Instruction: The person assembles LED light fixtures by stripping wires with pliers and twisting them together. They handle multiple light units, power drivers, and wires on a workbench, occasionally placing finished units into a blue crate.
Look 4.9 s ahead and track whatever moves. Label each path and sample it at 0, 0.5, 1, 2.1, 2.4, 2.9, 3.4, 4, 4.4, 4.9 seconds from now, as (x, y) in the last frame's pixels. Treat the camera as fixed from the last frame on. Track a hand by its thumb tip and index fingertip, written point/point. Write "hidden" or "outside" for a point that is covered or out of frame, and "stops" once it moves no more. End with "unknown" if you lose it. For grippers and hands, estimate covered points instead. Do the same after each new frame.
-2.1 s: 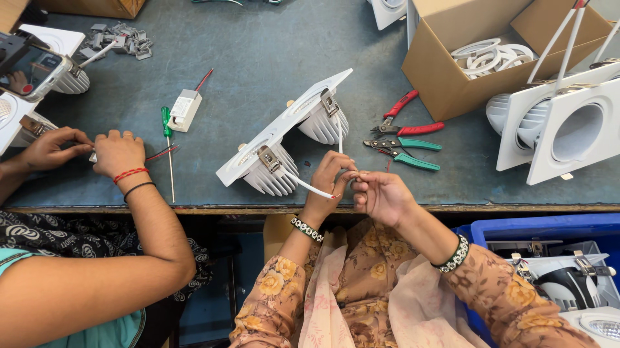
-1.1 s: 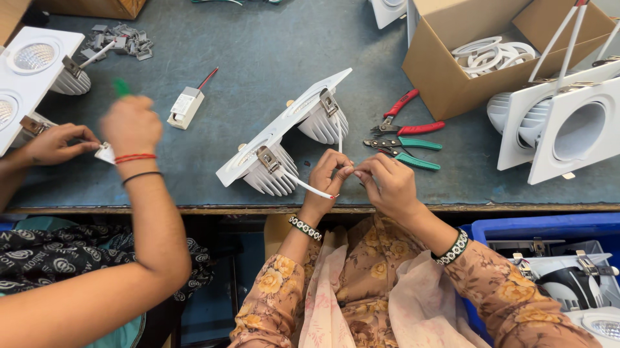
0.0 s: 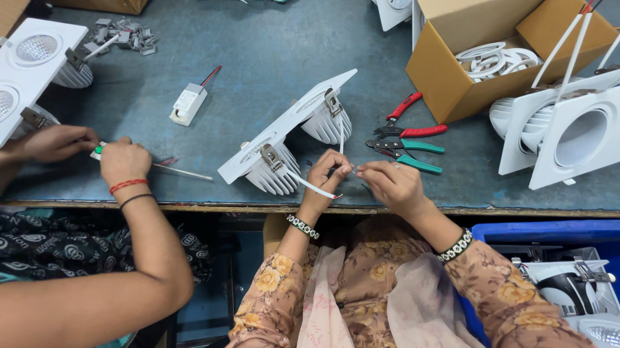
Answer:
right hand: (363, 174)/(360, 171) (357, 172)/(359, 169) (364, 176)/(356, 179) (354, 175)/(358, 169) (358, 176)/(360, 174) (366, 179)/(361, 186) (359, 175)/(357, 172) (360, 178)/(358, 181) (363, 178)/(359, 182) (375, 176)/(370, 179)

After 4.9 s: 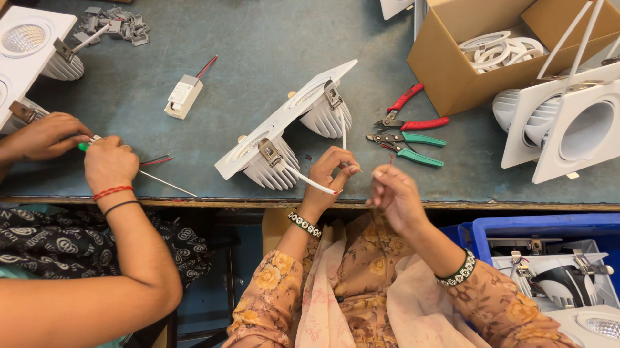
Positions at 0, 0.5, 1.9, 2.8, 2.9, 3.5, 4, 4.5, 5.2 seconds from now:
left hand: (359, 168)/(353, 165) (356, 164)/(350, 162) (357, 163)/(353, 160) (363, 165)/(359, 158) (364, 165)/(360, 159) (362, 164)/(367, 160) (366, 164)/(368, 160) (360, 168)/(367, 162) (361, 168)/(364, 163)
right hand: (379, 173)/(375, 176) (356, 171)/(359, 161) (364, 168)/(360, 168) (369, 167)/(372, 161) (370, 166)/(374, 161) (374, 167)/(372, 172) (377, 166)/(381, 158) (379, 167)/(377, 171) (375, 176)/(380, 163)

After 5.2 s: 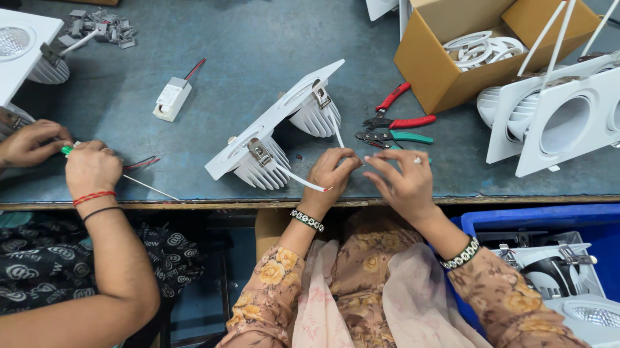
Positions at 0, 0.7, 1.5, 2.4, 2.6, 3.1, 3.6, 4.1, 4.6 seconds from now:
right hand: (367, 174)/(372, 161) (369, 167)/(363, 172) (362, 166)/(364, 158) (371, 166)/(366, 170) (365, 172)/(363, 179) (359, 170)/(362, 165) (363, 172)/(360, 176) (360, 179)/(366, 168) (362, 171)/(365, 168)

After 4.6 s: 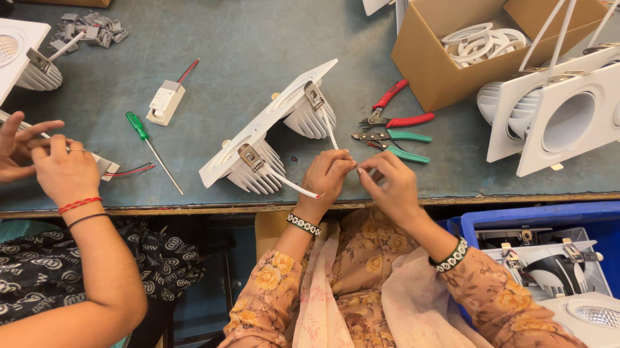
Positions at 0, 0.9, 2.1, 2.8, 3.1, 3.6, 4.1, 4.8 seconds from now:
white fixture cable: (334, 142) (333, 142) (337, 142) (341, 124) stops
white fixture cable: (293, 186) (293, 186) (293, 186) (293, 186) (267, 186) (271, 178) (277, 177) (278, 173)
left hand: (349, 167)/(350, 164) (348, 166)/(348, 163) (348, 167)/(352, 159) (303, 210)/(288, 190) (299, 197)/(299, 190) (306, 204)/(303, 195) (303, 199)/(301, 194) (302, 198)/(297, 198)
right hand: (360, 172)/(364, 168) (357, 179)/(364, 173) (370, 172)/(365, 175) (334, 202)/(333, 196) (315, 192)/(312, 178) (314, 201)/(314, 196) (311, 201)/(309, 200) (321, 202)/(315, 197)

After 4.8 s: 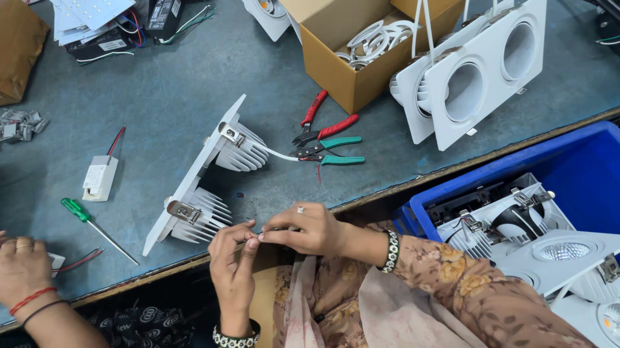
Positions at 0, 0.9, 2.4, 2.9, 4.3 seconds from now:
white fixture cable: (221, 226) (227, 220) (222, 224) (207, 227) (217, 235)
left hand: (257, 237)/(255, 238) (261, 233)/(262, 231) (256, 235)/(253, 235) (239, 251)/(238, 249) (251, 257)/(252, 254)
right hand: (275, 236)/(265, 234) (277, 233)/(278, 231) (263, 229)/(266, 225) (266, 246)/(261, 255) (266, 250)/(264, 257)

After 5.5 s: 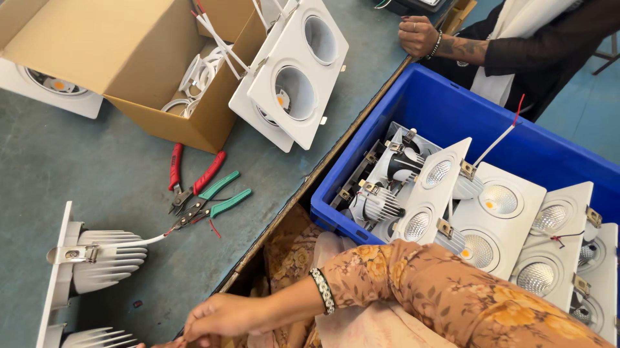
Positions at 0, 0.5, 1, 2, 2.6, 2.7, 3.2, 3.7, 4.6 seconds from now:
right hand: (194, 336)/(197, 342) outside/(193, 343) outside (185, 311)/(187, 312) outside/(164, 346) (180, 337)/(178, 331) outside (183, 340)/(173, 347) (188, 341)/(178, 341)

